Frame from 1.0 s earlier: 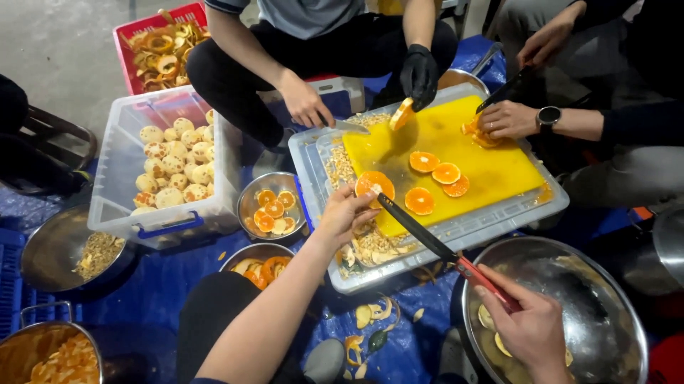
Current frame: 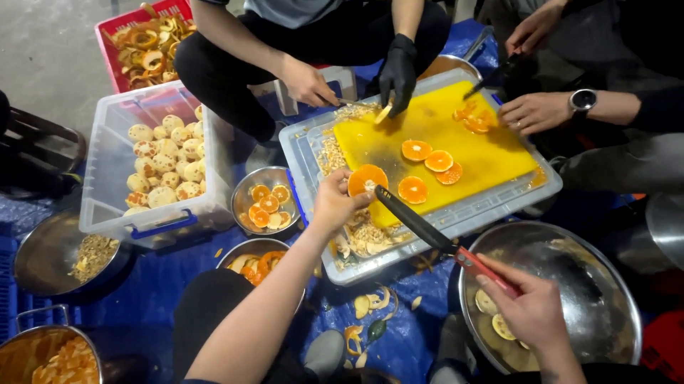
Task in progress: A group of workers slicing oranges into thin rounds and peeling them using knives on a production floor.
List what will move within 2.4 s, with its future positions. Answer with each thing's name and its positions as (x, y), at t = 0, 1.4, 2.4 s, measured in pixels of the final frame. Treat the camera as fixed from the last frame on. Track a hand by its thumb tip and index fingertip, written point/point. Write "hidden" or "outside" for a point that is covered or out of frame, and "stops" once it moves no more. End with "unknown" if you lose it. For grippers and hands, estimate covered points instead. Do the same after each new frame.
left hand: (373, 196)/(363, 184) (362, 181)/(365, 175) (365, 186)/(356, 176)

